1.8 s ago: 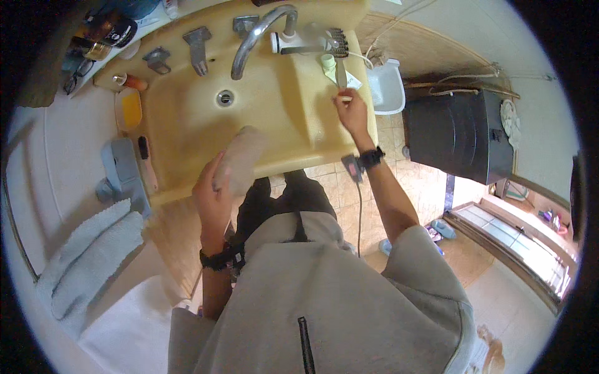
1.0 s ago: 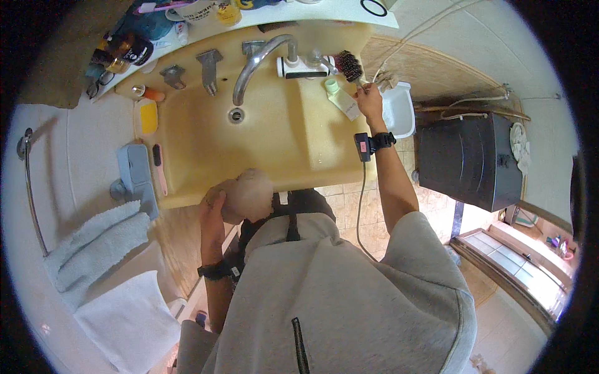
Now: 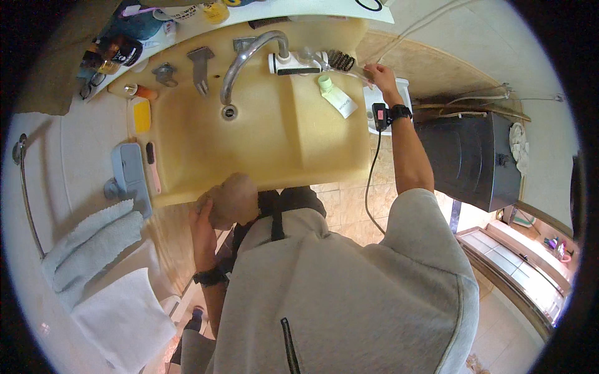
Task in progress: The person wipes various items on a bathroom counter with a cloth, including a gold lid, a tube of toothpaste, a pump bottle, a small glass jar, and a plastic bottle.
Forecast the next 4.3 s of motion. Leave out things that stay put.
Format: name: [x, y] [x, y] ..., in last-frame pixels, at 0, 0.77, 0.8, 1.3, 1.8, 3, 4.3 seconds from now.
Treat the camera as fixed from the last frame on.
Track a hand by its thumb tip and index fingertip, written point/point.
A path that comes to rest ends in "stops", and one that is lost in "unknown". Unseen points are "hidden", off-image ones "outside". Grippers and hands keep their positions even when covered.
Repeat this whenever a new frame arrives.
gray-brown cloth: [233, 199] [235, 199] [234, 199] [231, 213] [225, 209] [202, 186] [204, 188]
green and white tube: [337, 96] [328, 96] [329, 96] [293, 134] [216, 178] [215, 164] [273, 134]
left hand: [206, 202]/[208, 195] [210, 198]/[211, 191] [209, 199]/[211, 191] [222, 185]/[212, 176] [213, 176]/[201, 158] [183, 177]/[185, 157] [184, 195]/[184, 171]
right hand: [366, 66]/[363, 72] [336, 97]/[341, 87] [336, 97]/[341, 88] [300, 134]/[306, 126] [236, 180]/[232, 166] [225, 159]/[226, 152] [289, 136]/[288, 126]

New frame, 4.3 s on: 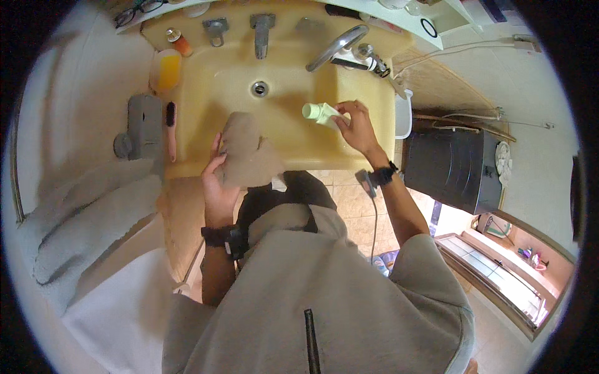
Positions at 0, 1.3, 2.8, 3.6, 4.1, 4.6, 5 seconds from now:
gray-brown cloth: [248, 153] [240, 159] [225, 165] [270, 100] [273, 98] [250, 109] [237, 128]
green and white tube: [325, 114] [346, 74] [287, 101] [315, 104] [315, 104] [286, 100] [289, 101]
left hand: [225, 157]/[224, 132] [217, 164]/[218, 146] [202, 171]/[204, 156] [261, 98]/[260, 88] [267, 96]/[265, 85] [243, 110]/[241, 98] [228, 131]/[227, 120]
right hand: [337, 119]/[337, 110] [361, 80]/[362, 71] [284, 99]/[278, 100] [318, 94]/[304, 102] [327, 95]/[303, 99] [284, 94]/[278, 93] [296, 86]/[273, 97]

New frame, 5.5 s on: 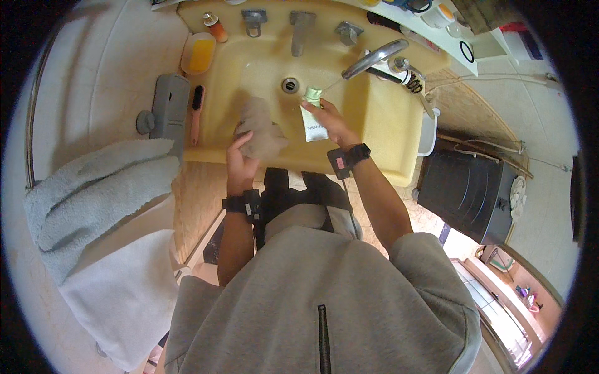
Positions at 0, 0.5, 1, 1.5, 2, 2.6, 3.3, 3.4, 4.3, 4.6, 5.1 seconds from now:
gray-brown cloth: [259, 130] [256, 136] [258, 134] [259, 134] [258, 134] [255, 138] [257, 136] [257, 136] [288, 119] [287, 128] [292, 130]
green and white tube: [314, 116] [311, 118] [317, 117] [379, 93] [398, 85] [396, 85] [394, 86] [399, 85] [309, 135] [308, 132] [310, 126]
left hand: [249, 133]/[251, 121] [245, 138]/[245, 124] [247, 138]/[248, 125] [254, 143]/[249, 131] [246, 142]/[246, 129] [240, 142]/[239, 128] [242, 140]/[242, 127] [243, 140]/[243, 125] [283, 128]/[279, 106] [280, 123]/[287, 111] [297, 127]/[293, 125]
right hand: [304, 102]/[305, 105] [301, 107]/[304, 102] [310, 112]/[312, 102] [384, 100]/[389, 93] [404, 93]/[407, 82] [401, 93]/[405, 83] [400, 94]/[404, 84] [403, 91]/[408, 83] [310, 124]/[311, 111] [304, 121]/[304, 104] [316, 118]/[312, 105]

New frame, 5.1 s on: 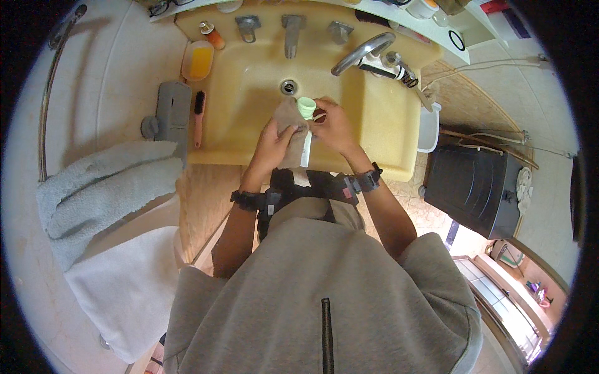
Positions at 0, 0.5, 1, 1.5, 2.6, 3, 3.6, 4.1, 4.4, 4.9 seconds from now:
gray-brown cloth: [289, 129] [292, 139] [254, 129] [263, 131] [259, 126] [277, 130] [246, 120] [239, 124] [282, 144] [287, 147]
green and white tube: [306, 124] [309, 107] [291, 124] [278, 100] [276, 113] [264, 103] [274, 108] [295, 87] [289, 90] [305, 100]
left hand: [293, 126]/[290, 125] [290, 132]/[288, 131] [257, 132]/[256, 128] [243, 135]/[259, 117] [253, 116]/[262, 107] [282, 127]/[277, 113] [238, 113]/[239, 102] [229, 130]/[229, 113] [272, 141]/[278, 125] [279, 137]/[281, 125]
right hand: [311, 116]/[307, 104] [308, 96]/[310, 87] [310, 123]/[311, 113] [294, 112]/[308, 111] [293, 131]/[294, 121] [300, 124]/[300, 112] [301, 130]/[300, 118] [318, 110]/[316, 108] [296, 120]/[303, 112] [304, 112]/[308, 110]

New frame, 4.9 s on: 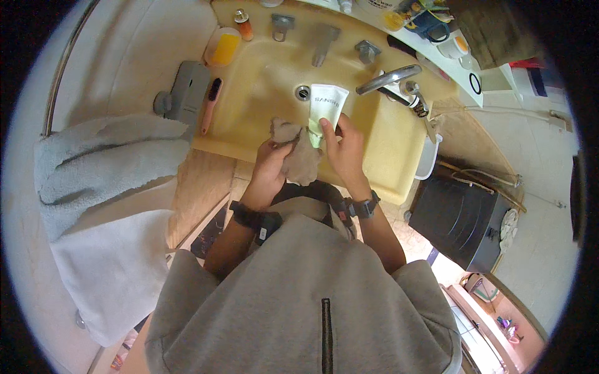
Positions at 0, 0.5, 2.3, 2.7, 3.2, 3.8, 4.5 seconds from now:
gray-brown cloth: [298, 152] [297, 151] [250, 111] [238, 131] [338, 159] [352, 161] [307, 148]
green and white tube: [325, 111] [319, 112] [299, 140] [324, 153] [368, 119] [433, 133] [367, 107]
left hand: [293, 141]/[296, 129] [298, 140]/[301, 129] [252, 128]/[247, 100] [232, 131]/[230, 113] [344, 159]/[351, 133] [358, 159]/[366, 134] [311, 141]/[316, 117]
right hand: [322, 123]/[326, 121] [317, 126]/[315, 124] [312, 163]/[310, 157] [346, 156]/[350, 145] [371, 152]/[378, 137] [427, 149]/[423, 142] [359, 126]/[359, 107]

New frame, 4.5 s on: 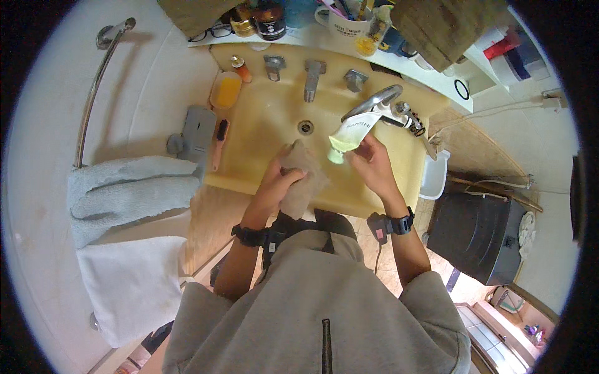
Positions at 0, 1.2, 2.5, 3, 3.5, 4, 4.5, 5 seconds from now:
gray-brown cloth: [301, 179] [328, 143] [332, 194] [335, 182] [325, 182] [325, 180] [335, 182] [325, 185]
green and white tube: [354, 134] [410, 67] [370, 168] [421, 76] [402, 58] [408, 66] [365, 134] [373, 130]
left hand: [304, 172]/[308, 150] [329, 133]/[337, 107] [352, 174]/[353, 169] [347, 149]/[355, 151] [330, 147]/[339, 150] [325, 144]/[333, 131] [342, 142]/[340, 125] [334, 146]/[337, 132]
right hand: [348, 154]/[347, 135] [411, 76]/[410, 78] [374, 162]/[382, 159] [418, 79]/[421, 76] [409, 62]/[415, 61] [411, 74]/[414, 71] [362, 135]/[366, 130] [368, 122]/[368, 116]

